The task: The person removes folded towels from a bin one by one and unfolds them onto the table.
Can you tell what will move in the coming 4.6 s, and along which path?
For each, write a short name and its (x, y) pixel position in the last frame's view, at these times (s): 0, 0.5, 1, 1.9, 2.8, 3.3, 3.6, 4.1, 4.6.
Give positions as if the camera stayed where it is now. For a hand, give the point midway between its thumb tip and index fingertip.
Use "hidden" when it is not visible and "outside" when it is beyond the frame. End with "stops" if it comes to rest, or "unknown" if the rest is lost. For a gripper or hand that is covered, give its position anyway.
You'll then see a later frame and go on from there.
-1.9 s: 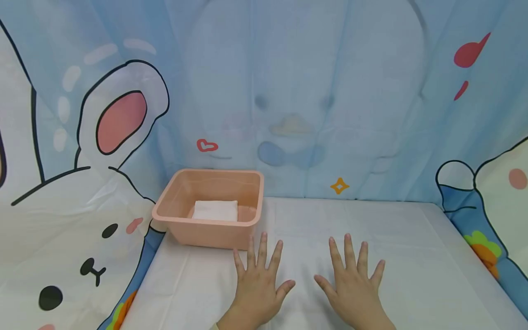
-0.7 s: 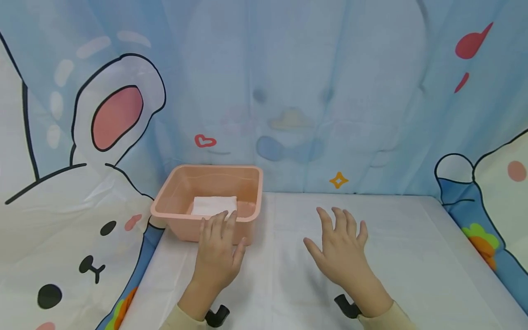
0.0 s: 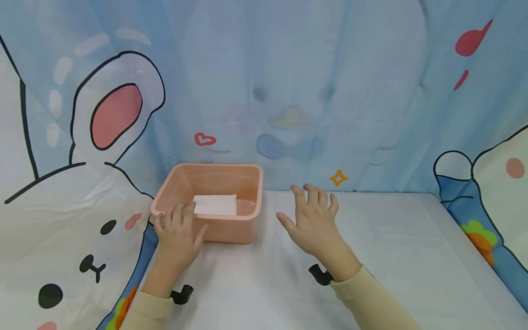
pink plastic bin: (210, 202) (210, 202) (210, 202) (209, 205) (211, 221) (211, 227) (211, 229) stops
left hand: (218, 213) (212, 215) (211, 217) (208, 223) (210, 245) (211, 255) (211, 258) (213, 261) (212, 264)
right hand: (298, 198) (276, 188) (255, 180) (233, 173) (223, 182) (216, 200) (214, 208) (212, 215) (212, 225)

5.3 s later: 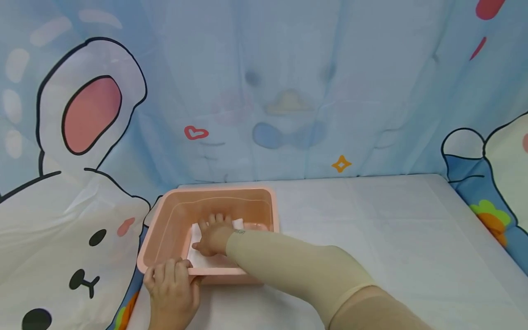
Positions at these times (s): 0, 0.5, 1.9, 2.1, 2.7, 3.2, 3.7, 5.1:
white towel: (214, 252) (213, 250) (210, 252) (210, 253) (211, 251) (209, 244) (211, 235) (223, 219)
right hand: (212, 230) (214, 235) (219, 233) (220, 232) (215, 231) (210, 225) (211, 214) (221, 190)

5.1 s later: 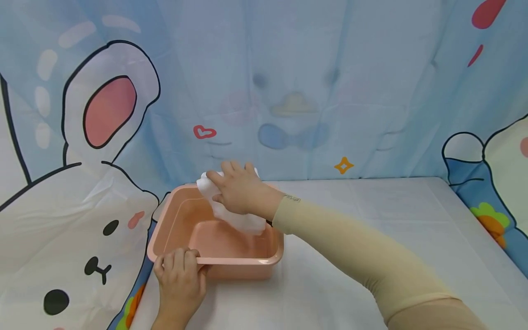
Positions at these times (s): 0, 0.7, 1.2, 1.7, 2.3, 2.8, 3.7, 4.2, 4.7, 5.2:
white towel: (234, 205) (250, 196) (270, 190) (294, 196) (321, 213) (331, 242) (322, 286) (322, 261) (320, 256) (319, 254)
right hand: (227, 187) (246, 174) (267, 163) (295, 170) (323, 184) (330, 212) (319, 257) (322, 232) (318, 229) (317, 226)

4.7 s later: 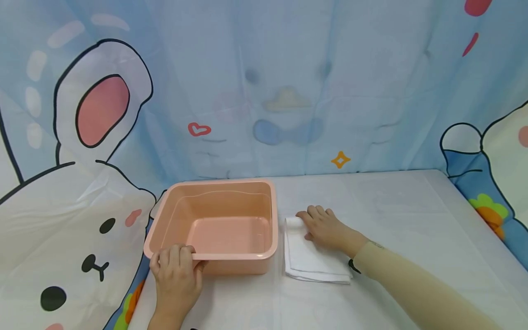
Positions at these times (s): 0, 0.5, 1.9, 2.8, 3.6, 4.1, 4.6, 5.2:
left hand: (217, 253) (216, 254) (258, 254) (323, 292) (312, 281) (321, 290) (321, 285) (320, 284)
right hand: (315, 224) (314, 221) (312, 212) (303, 217) (317, 215) (329, 213) (342, 215) (358, 215)

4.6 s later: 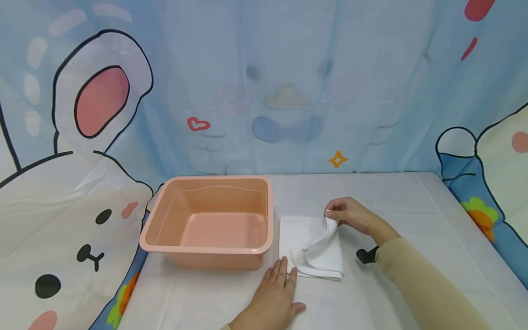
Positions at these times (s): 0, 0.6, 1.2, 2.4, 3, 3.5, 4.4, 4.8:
white towel: (311, 247) (315, 247) (327, 247) (337, 248) (342, 250) (343, 251) stops
right hand: (338, 214) (354, 215) (372, 215) (384, 212) (374, 212) (358, 231) (371, 211) (368, 212)

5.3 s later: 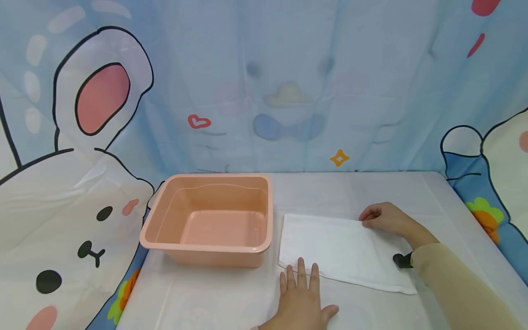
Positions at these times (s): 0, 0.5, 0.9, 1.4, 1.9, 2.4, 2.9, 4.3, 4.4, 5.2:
white towel: (345, 252) (343, 251) (341, 251) (339, 252) (332, 253) (327, 254) (325, 254) (321, 253) stops
left hand: (340, 280) (337, 262) (329, 249) (320, 232) (316, 217) (318, 209) (322, 209) unknown
right hand: (372, 221) (374, 224) (377, 228) (379, 236) (373, 247) (366, 257) (363, 261) (314, 230) (308, 231) (300, 235)

